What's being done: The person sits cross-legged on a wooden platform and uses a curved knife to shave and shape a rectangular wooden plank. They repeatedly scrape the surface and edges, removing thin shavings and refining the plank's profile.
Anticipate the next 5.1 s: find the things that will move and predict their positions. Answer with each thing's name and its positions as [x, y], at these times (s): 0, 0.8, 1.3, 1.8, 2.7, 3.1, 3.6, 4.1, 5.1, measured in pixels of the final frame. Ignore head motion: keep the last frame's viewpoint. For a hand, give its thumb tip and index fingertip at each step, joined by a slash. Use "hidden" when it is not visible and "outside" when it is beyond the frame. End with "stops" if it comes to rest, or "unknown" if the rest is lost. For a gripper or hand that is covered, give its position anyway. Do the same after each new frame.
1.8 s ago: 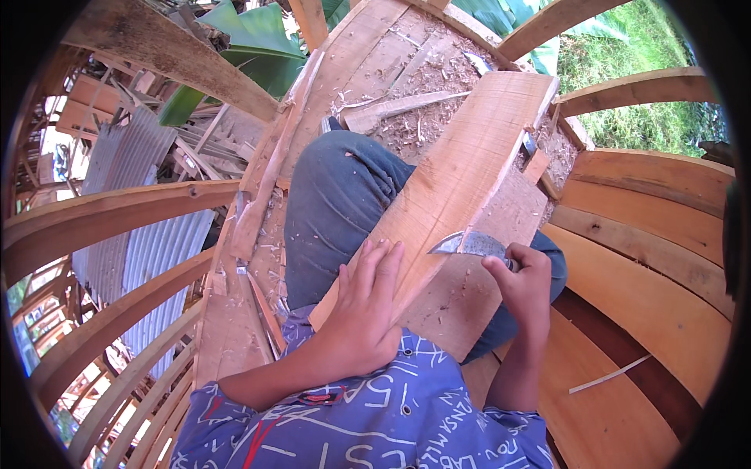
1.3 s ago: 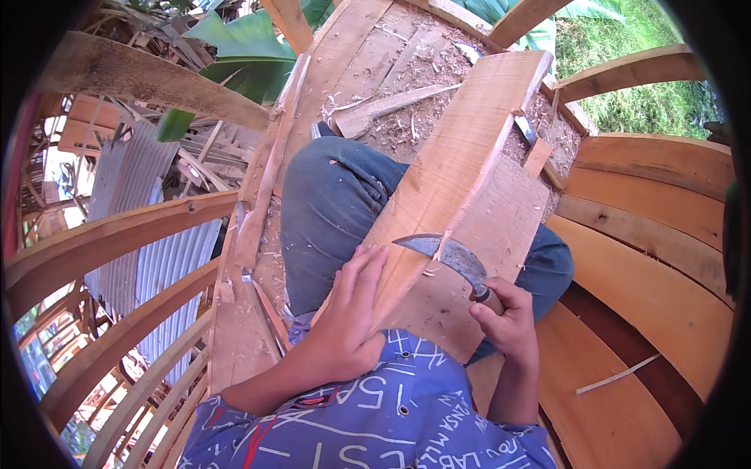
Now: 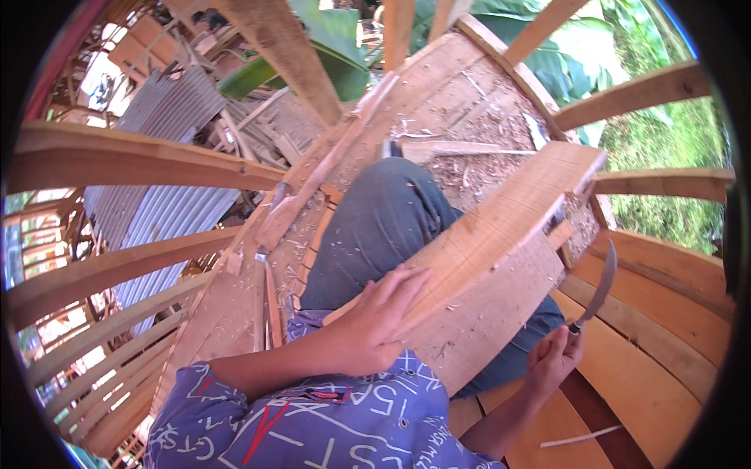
long light wooden plank: [479, 240] [493, 228] [494, 231] [501, 228] [492, 221] [496, 228] [494, 214] stops
curved knife with dark handle: [598, 299] [557, 302] [612, 309] [479, 294] [622, 323] [490, 289] [455, 307] [608, 316] [477, 292]
left hand: [395, 340]/[425, 272] [391, 340]/[423, 272] [388, 342]/[422, 274] [387, 344]/[425, 273] [391, 344]/[425, 275] [390, 341]/[423, 274] [385, 345]/[417, 273] [380, 344]/[418, 270] [378, 346]/[415, 272]
right hand: [558, 324]/[556, 324] [532, 338]/[530, 332] [570, 326]/[569, 323] [500, 333]/[507, 321] [590, 338]/[587, 331] [511, 330]/[516, 319] [471, 343]/[468, 327] [577, 326]/[574, 318] [508, 316]/[492, 323]

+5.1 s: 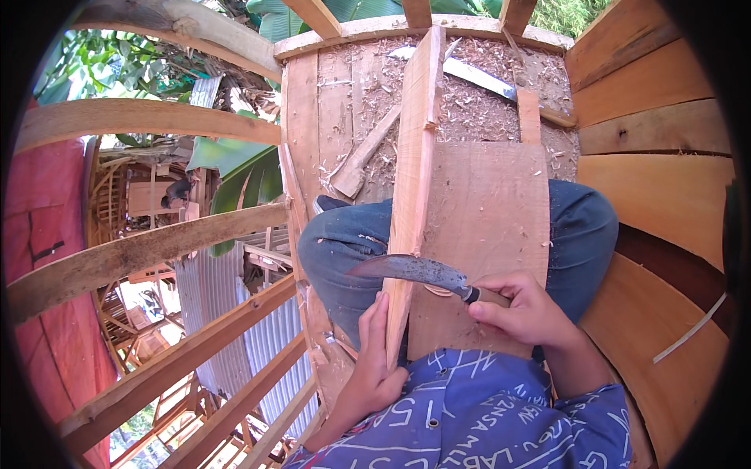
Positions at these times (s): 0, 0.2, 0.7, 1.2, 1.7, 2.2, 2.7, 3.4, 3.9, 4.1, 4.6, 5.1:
long light wooden plank: [412, 188] [439, 198] [427, 191] [436, 195] [436, 201] [429, 212] [428, 212] [429, 216] [425, 221] [422, 222] [418, 221] [428, 235]
curved knife with dark handle: [439, 276] [613, 144] [456, 274] [461, 272] [453, 287] [613, 189] [471, 255] [471, 280] [490, 252] [489, 245] [485, 236] [557, 201]
left hand: [401, 369]/[385, 296] [404, 372]/[393, 299] [399, 370]/[389, 293] [399, 367]/[393, 294] [401, 366]/[394, 295] [401, 365]/[392, 294] [404, 362]/[394, 293] [413, 361]/[399, 294] [424, 356]/[404, 292] [428, 354]/[406, 290] [425, 353]/[402, 290] [433, 349]/[409, 287]
right hand: [490, 272]/[487, 286] [590, 178]/[582, 204] [484, 304]/[495, 325] [489, 299]/[494, 318] [487, 314]/[492, 328] [597, 239]/[581, 251] [488, 299]/[490, 289] [479, 306]/[499, 298] [486, 267]/[530, 259] [483, 261]/[529, 252] [476, 251]/[525, 240] [554, 215]/[578, 232]

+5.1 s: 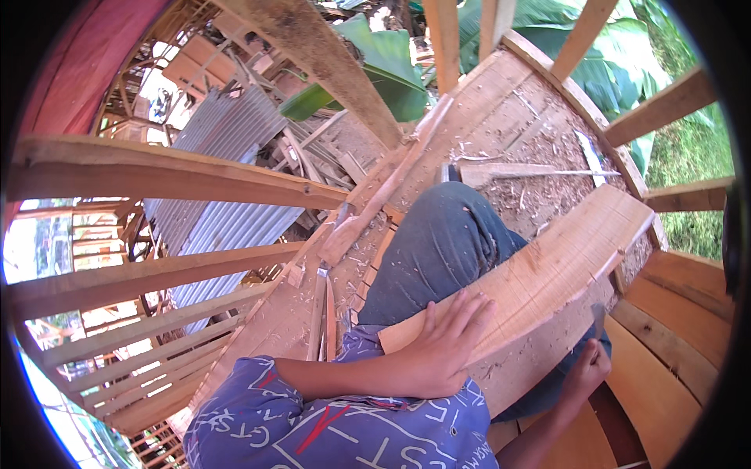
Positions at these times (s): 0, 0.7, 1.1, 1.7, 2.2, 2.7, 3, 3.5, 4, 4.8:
long light wooden plank: [534, 279] [532, 283] [531, 284] [545, 290] [539, 294] [535, 287] [537, 277] [533, 276] stops
curved knife with dark handle: [597, 328] [622, 312] [593, 293] [608, 323] [603, 330] [567, 311] [527, 314] [536, 318] [576, 329] [521, 333]
left hand: [457, 362]/[485, 301] [463, 360]/[488, 301] [464, 366]/[487, 305] [462, 337]/[448, 300] [452, 341]/[445, 308] [448, 382]/[475, 324] [439, 371]/[466, 315] [434, 369]/[460, 314] [428, 363]/[451, 310] [423, 365]/[448, 311]
right hand: [593, 335]/[588, 357] [612, 323]/[598, 346] [545, 303]/[553, 314] [552, 328]/[561, 346] [542, 337]/[555, 354] [523, 328]/[527, 342] [527, 345]/[527, 341] [537, 343]/[551, 345] [561, 360]/[565, 358] [525, 384]/[527, 361]

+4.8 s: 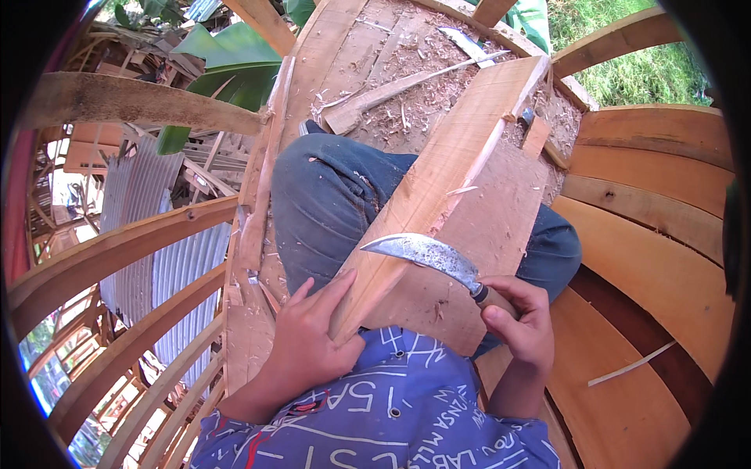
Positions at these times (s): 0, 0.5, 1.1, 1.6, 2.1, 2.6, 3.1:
long light wooden plank: [432, 190] [430, 189] [428, 184] [424, 171] [434, 170] [440, 180] [439, 187]
curved knife with dark handle: [448, 261] [595, 217] [461, 231] [487, 207] [521, 180] [483, 222] [483, 224]
left hand: [353, 336]/[350, 271] [349, 336]/[351, 275] [349, 323]/[348, 271] [344, 316]/[343, 273] [353, 323]/[348, 277] [364, 330]/[356, 278] [369, 332]/[359, 271]
right hand: [477, 316]/[471, 288] [568, 267]/[569, 245] [473, 281]/[479, 258] [477, 264]/[480, 243] [511, 233]/[518, 222] [500, 261]/[512, 246] [491, 252]/[518, 263]

